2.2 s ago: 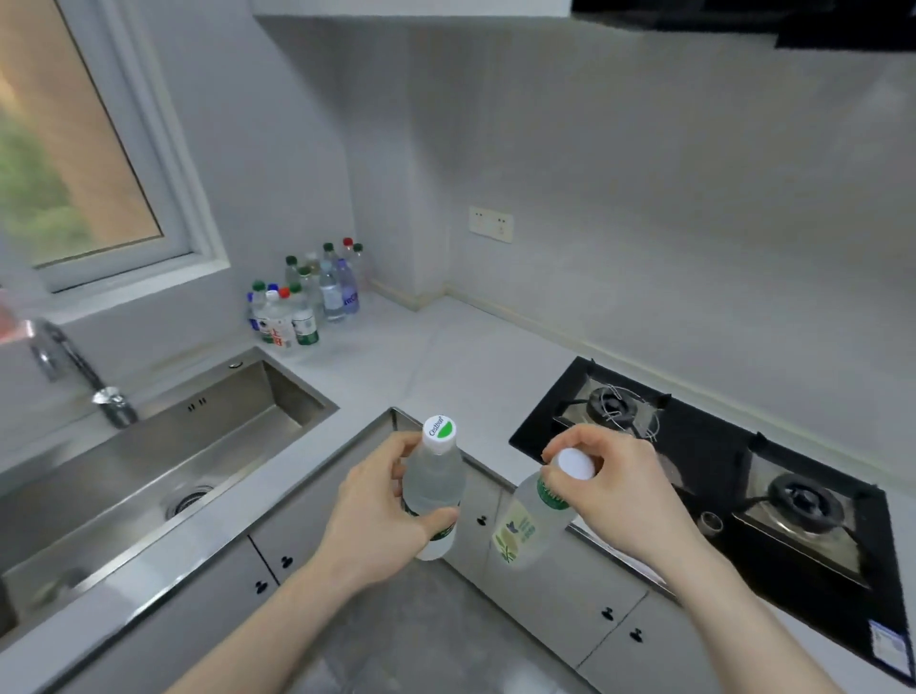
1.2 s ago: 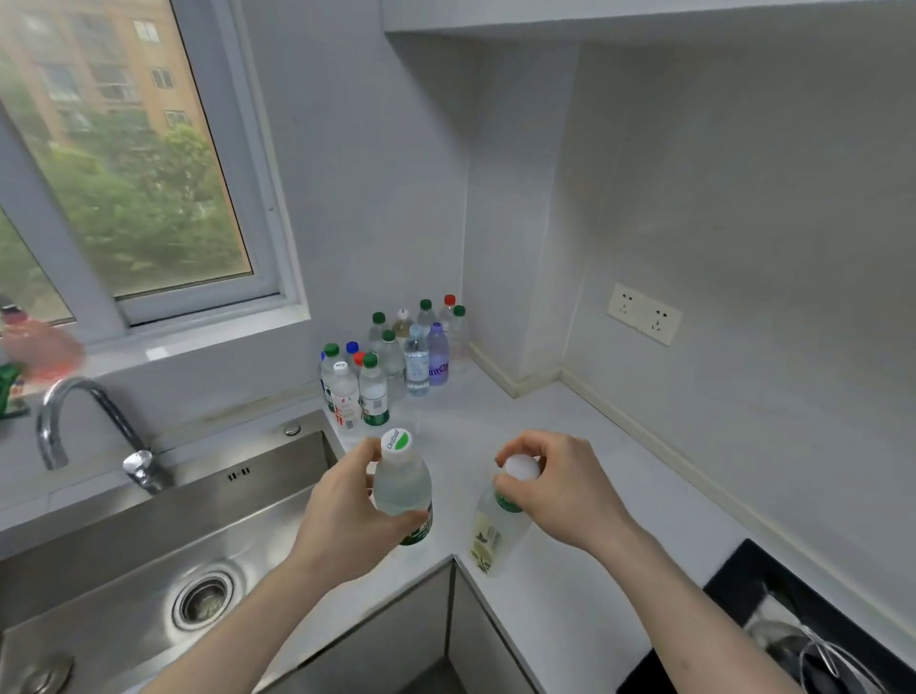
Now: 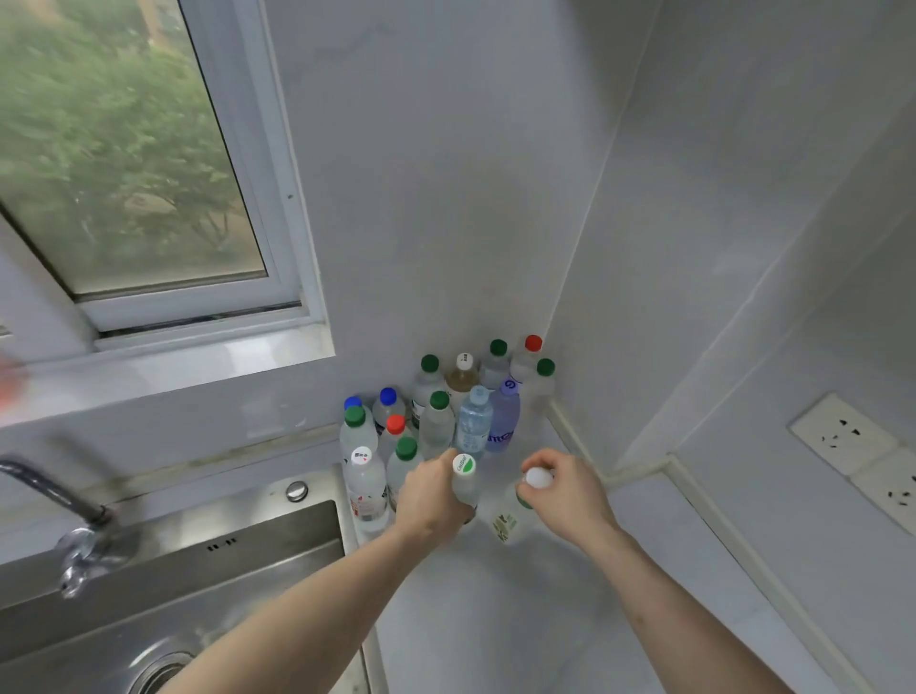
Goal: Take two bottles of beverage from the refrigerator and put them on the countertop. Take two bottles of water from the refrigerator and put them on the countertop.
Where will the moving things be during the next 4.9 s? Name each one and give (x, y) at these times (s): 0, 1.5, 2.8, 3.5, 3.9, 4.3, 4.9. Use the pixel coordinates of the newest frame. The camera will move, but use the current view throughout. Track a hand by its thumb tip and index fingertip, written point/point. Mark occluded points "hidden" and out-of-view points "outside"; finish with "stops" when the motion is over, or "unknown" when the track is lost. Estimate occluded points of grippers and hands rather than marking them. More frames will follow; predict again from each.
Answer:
clear bottle with white-and-green cap and dark green label: (464, 488) (454, 466) (421, 584) hidden hidden hidden hidden
white-capped beverage bottle with yellow-green label: (515, 509) (478, 456) (459, 589) hidden hidden hidden hidden
left hand: (475, 505)/(463, 471) (459, 439)/(461, 421) outside unknown
right hand: (524, 489)/(524, 476) (479, 441)/(481, 420) outside unknown

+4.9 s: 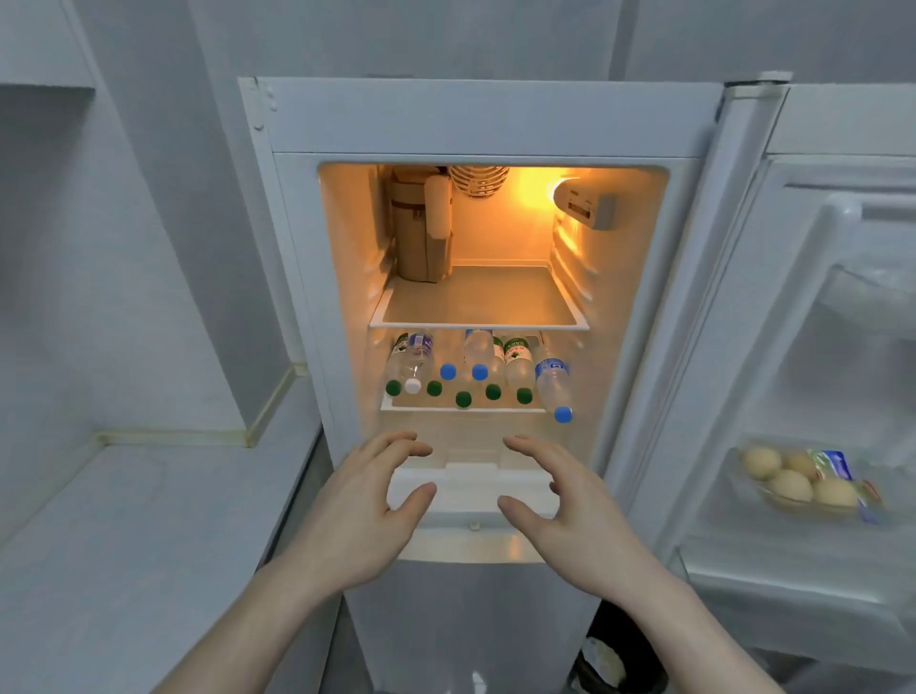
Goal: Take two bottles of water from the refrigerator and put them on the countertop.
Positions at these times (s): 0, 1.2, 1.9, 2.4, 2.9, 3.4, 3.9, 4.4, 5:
unlabelled clear water bottle with blue cap: (449, 353) (449, 353) (448, 356) (440, 344) (433, 364) (361, 504) outside hidden hidden
blue-capped water bottle with narrow blue label: (479, 352) (479, 352) (480, 354) (496, 346) (496, 356) (426, 452) outside outside hidden
left hand: (430, 480)/(432, 445) (453, 362)/(436, 361) (456, 356)/(435, 345) (434, 347)/(428, 340) (411, 355)/(418, 355) (333, 457)/(319, 484) outside unknown
right hand: (506, 495)/(507, 435) (473, 359)/(490, 338) (473, 359)/(484, 351) (493, 351)/(505, 338) (517, 363)/(510, 338) (437, 422)/(423, 422) (185, 651)/(158, 678) outside unknown

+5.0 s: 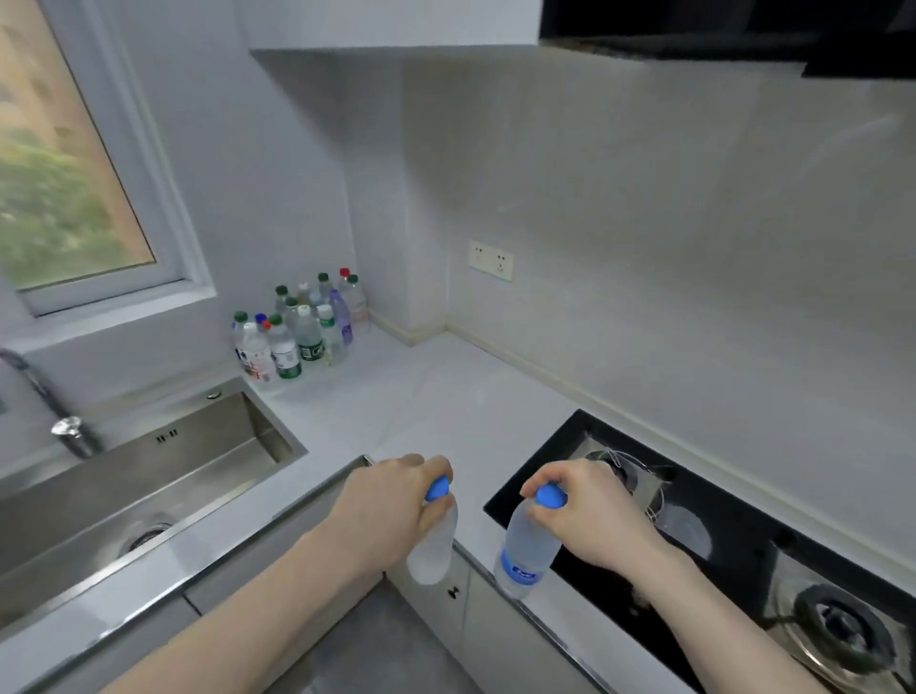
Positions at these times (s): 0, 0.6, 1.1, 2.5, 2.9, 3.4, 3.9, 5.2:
unlabelled clear water bottle with blue cap: (432, 535) (378, 389) (356, 326) (340, 302) (337, 303) (331, 286) (324, 266) hidden
blue-capped water bottle with narrow blue label: (531, 542) (439, 385) (404, 330) (365, 299) (359, 298) (360, 299) (360, 299) hidden
left hand: (453, 486)/(446, 475) (382, 363)/(375, 360) (361, 309)/(357, 306) (344, 295)/(345, 287) (341, 296)/(341, 291) (338, 286)/(340, 275) (340, 308)/(349, 290) unknown
right hand: (535, 506)/(523, 501) (436, 368)/(427, 365) (400, 315)/(394, 312) (365, 291)/(359, 288) (361, 288)/(356, 287) (369, 284)/(363, 272) (384, 306)/(384, 282) unknown

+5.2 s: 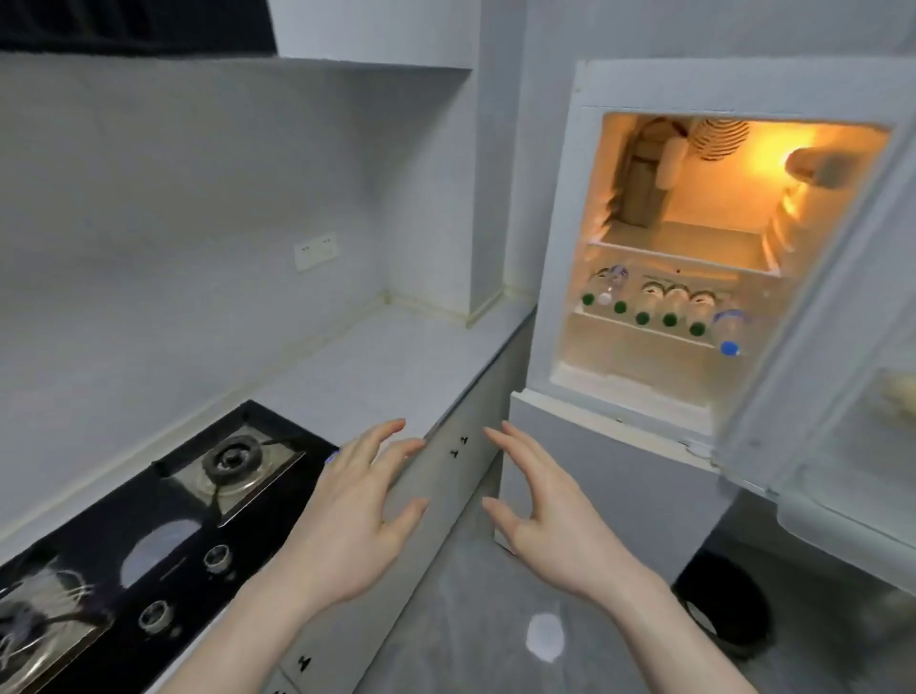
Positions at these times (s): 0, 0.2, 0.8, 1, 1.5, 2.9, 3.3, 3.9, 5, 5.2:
white-capped water bottle with blue label: (611, 283) (611, 283) (611, 283) (611, 283) (611, 283) (616, 272) (622, 276) (579, 330) outside outside
blue-capped water bottle with wide blue label: (730, 328) (730, 328) (730, 328) (730, 328) (730, 328) (739, 304) (718, 302) (621, 342) outside outside
left hand: (425, 492)/(425, 439) (517, 444)/(519, 398) (579, 328)/(584, 303) (602, 313)/(604, 295) (620, 298)/(609, 286) (611, 277)/(608, 277) (602, 268)/(600, 267) (574, 308)/(567, 311) outside outside
right hand: (486, 495)/(488, 422) (575, 452)/(581, 391) (630, 344)/(641, 307) (662, 327)/(679, 299) (703, 323)/(732, 311) (755, 294)/(767, 290) (736, 274)/(732, 277) (619, 321)/(621, 323) outside outside

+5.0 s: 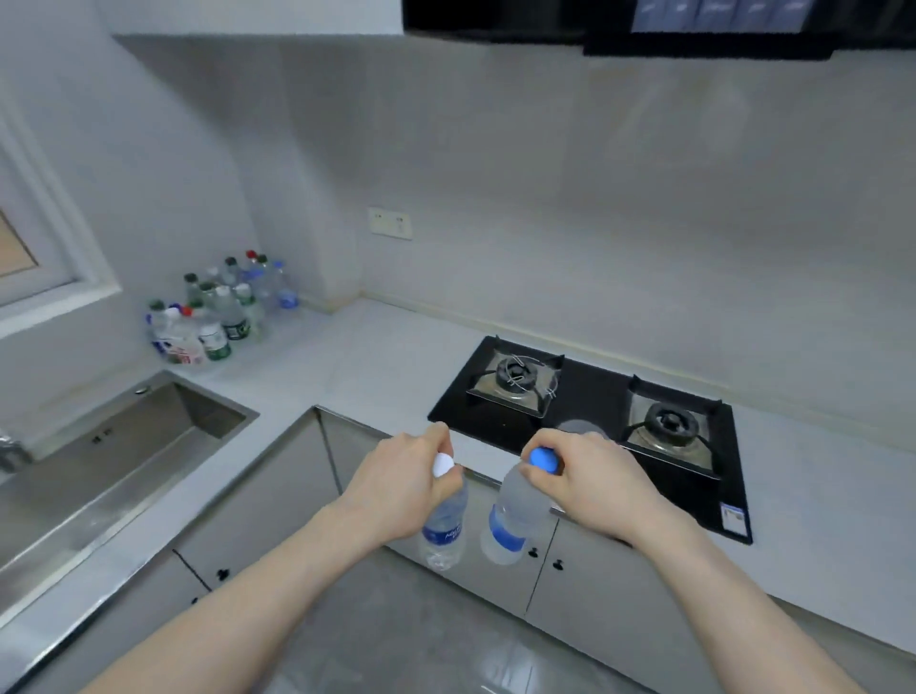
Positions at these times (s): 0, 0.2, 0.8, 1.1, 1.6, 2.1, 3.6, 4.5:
white-capped water bottle with blue label: (444, 517) (356, 480) (283, 358) (268, 324) (211, 316) (194, 323) (190, 302) hidden
blue-capped water bottle with wide blue label: (518, 509) (431, 465) (334, 338) (318, 301) (253, 294) (224, 298) (207, 293) hidden
left hand: (460, 461)/(443, 454) (369, 431)/(352, 425) (280, 323)/(266, 327) (262, 292)/(250, 296) (210, 291)/(201, 293) (195, 302)/(186, 305) (207, 299)/(201, 287) (371, 342)/(395, 325)
right hand: (527, 461)/(529, 459) (437, 418)/(441, 417) (329, 313)/(337, 315) (310, 284)/(316, 286) (254, 281)/(262, 282) (222, 292)/(228, 291) (232, 295)/(232, 276) (385, 355)/(421, 332)

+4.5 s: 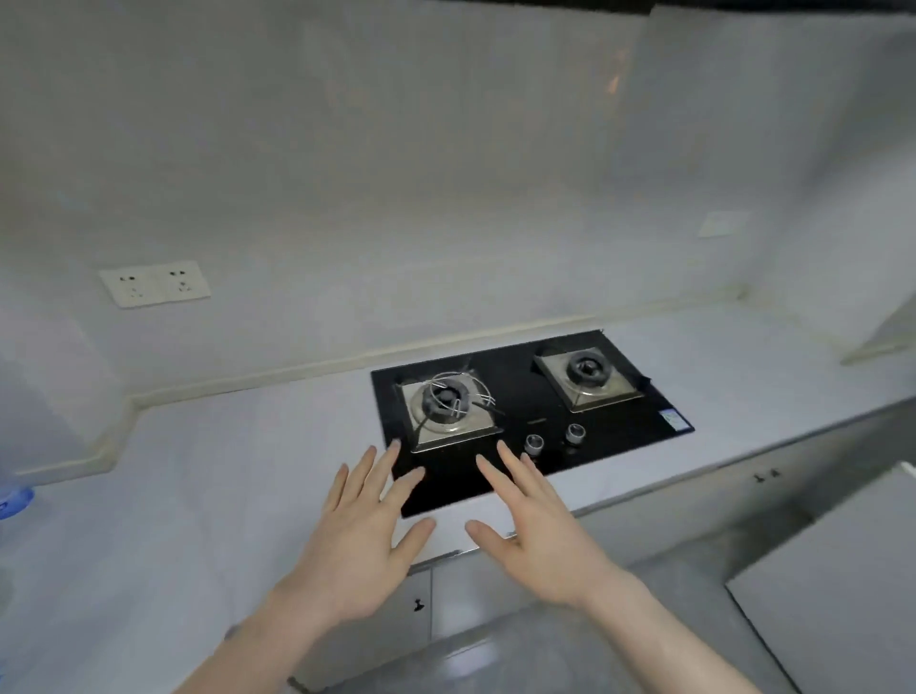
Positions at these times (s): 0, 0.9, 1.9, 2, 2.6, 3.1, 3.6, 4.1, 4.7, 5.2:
left hand: (431, 512)/(423, 457) outside outside outside outside outside outside outside outside outside
right hand: (470, 517)/(481, 448) outside outside outside outside outside outside outside outside outside

